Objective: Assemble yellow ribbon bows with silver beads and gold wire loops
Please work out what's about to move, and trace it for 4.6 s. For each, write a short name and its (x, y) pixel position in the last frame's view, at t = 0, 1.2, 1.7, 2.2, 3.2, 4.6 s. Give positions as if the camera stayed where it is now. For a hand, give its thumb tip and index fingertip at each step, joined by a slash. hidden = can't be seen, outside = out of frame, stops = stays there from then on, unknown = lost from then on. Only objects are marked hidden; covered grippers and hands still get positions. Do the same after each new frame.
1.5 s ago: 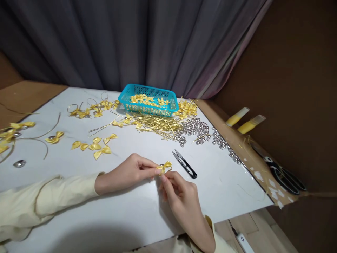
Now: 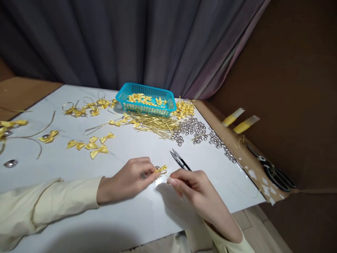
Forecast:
yellow ribbon bow with silver bead and gold loop: (161, 171) (159, 175) (159, 168) (159, 163) (163, 165) (165, 164)
left hand: (158, 172)/(154, 180) (154, 177)/(156, 186) (155, 171)/(158, 176) (157, 164)/(154, 173) (159, 160)/(153, 175) (166, 164)/(164, 169)
right hand: (169, 178)/(170, 190) (162, 176)/(167, 192) (174, 164)/(172, 177) (162, 184)/(159, 182) (159, 176)/(156, 185) (160, 175)/(156, 185)

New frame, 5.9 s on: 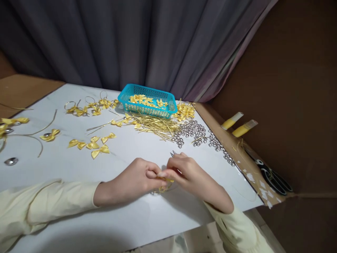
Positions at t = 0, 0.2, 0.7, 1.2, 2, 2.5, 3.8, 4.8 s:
yellow ribbon bow with silver bead and gold loop: (165, 184) (162, 186) (161, 180) (161, 180) (159, 189) (159, 189) (160, 184) (159, 184)
thin gold wire strand: hidden hidden hidden hidden (220, 120) (220, 123) (221, 124) (215, 137)
left hand: (167, 183)/(160, 188) (166, 182)/(161, 187) (166, 177)/(164, 181) (166, 176)/(164, 181) (166, 189)/(161, 192) (165, 191)/(161, 193) (166, 183)/(161, 185) (164, 185)/(160, 186)
right hand: (161, 168)/(171, 178) (159, 167)/(171, 179) (162, 164)/(174, 178) (164, 159)/(175, 174) (230, 110)/(238, 122) (229, 112)/(237, 123) (231, 113)/(237, 123) (229, 110)/(228, 121)

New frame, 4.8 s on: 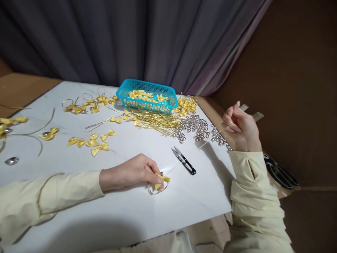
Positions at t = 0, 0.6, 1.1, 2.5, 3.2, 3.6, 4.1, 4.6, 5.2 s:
yellow ribbon bow with silver bead and gold loop: (160, 181) (162, 176) (162, 173) (161, 175) (161, 179) (152, 163) (150, 161) (160, 159) (160, 160)
black thread snips: (184, 161) (184, 161) (184, 161) (184, 161) (184, 161) (184, 161) (184, 161) (184, 161) (191, 156)
thin gold wire strand: (218, 131) hidden hidden (199, 131) (227, 119) (204, 81) (177, 84) hidden hidden
left hand: (165, 182)/(161, 183) (166, 175)/(163, 176) (166, 171)/(163, 174) (165, 173)/(163, 179) (164, 177)/(162, 183) (162, 173)/(161, 163) (172, 150)/(176, 152) (168, 141)/(171, 141) (166, 142)/(170, 140)
right hand: (234, 102)/(232, 114) (186, 145)/(190, 153) (172, 168)/(178, 178) (199, 120)/(199, 130) (239, 104)/(233, 115) (203, 44)/(183, 67) (172, 57)/(162, 70) (184, 158)/(188, 158) (198, 154)/(193, 155)

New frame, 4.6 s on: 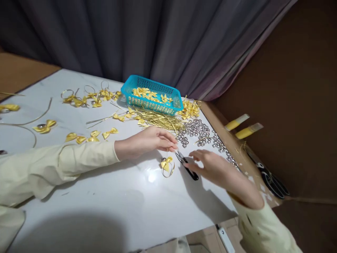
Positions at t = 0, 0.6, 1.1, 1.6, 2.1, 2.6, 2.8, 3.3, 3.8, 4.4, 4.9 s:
yellow ribbon bow with silver bead and gold loop: (167, 164) (167, 165) (166, 165) (163, 165) (161, 165) (161, 165) (160, 165) stops
black thread snips: (187, 166) (198, 163) (174, 170) (173, 169) stops
left hand: (175, 145)/(178, 146) (173, 147)/(177, 145) (178, 149)/(180, 149) (179, 151)/(182, 151) (178, 154)/(183, 154) (178, 153)/(182, 151) (177, 153)/(181, 152) stops
right hand: (187, 163)/(191, 163) (204, 161)/(198, 162) (173, 169)/(171, 171) (170, 168)/(169, 170) (169, 167)/(168, 169) (169, 167)/(168, 169) (169, 167)/(168, 170) (168, 166)/(168, 170) (168, 165)/(167, 170) (166, 169)/(167, 170) (166, 166)/(166, 167)

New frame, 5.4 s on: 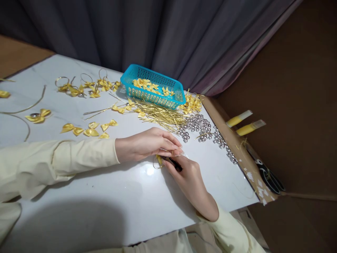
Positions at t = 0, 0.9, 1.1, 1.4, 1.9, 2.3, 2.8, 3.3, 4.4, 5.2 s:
yellow ribbon bow with silver bead and gold loop: (159, 160) (159, 160) (159, 160) (158, 159) (161, 157) (162, 157) (168, 159) (169, 160) (173, 158) (172, 158)
black thread snips: (173, 163) (173, 163) (173, 163) (174, 164) (195, 162) (196, 160) (187, 163) (186, 161) stops
left hand: (177, 149)/(182, 148) (178, 149)/(183, 147) (179, 149)/(182, 147) (180, 149)/(183, 147) (149, 128)/(149, 132) (160, 157)/(161, 154) (166, 156)/(163, 157) (168, 154)/(167, 157) stops
right hand: (167, 160)/(166, 162) (168, 159)/(167, 163) (168, 159)/(167, 162) (168, 161)/(166, 162) (192, 162)/(194, 164) (192, 159)/(192, 158) (188, 166)/(186, 163) (184, 167)/(185, 161) (187, 166)/(187, 161) (187, 166)/(186, 161)

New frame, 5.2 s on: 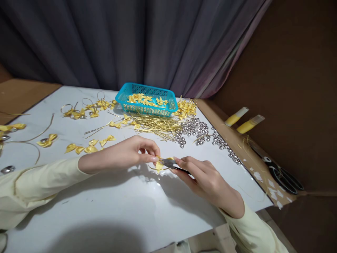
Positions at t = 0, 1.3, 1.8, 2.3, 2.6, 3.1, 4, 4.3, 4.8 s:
yellow ribbon bow with silver bead and gold loop: (161, 164) (160, 164) (161, 164) (163, 160) (161, 156) (169, 171) (175, 166) (175, 165) (173, 173)
black thread snips: (174, 165) (174, 166) (173, 165) (186, 168) (193, 167) (194, 172) (194, 172) (194, 172) hidden
left hand: (159, 159)/(159, 162) (159, 159)/(158, 163) (159, 159)/(158, 163) (159, 156)/(159, 159) (156, 151)/(157, 155) (162, 165)/(166, 167) (172, 170)/(172, 176) (166, 161)/(163, 167) (173, 146)/(168, 165)
right hand: (177, 171)/(176, 167) (176, 171)/(176, 169) (176, 170)/(175, 168) (188, 174)/(189, 172) (192, 170)/(192, 169) (176, 175)/(169, 176) (182, 175)/(174, 170) (182, 174)/(175, 172) (178, 176)/(170, 173)

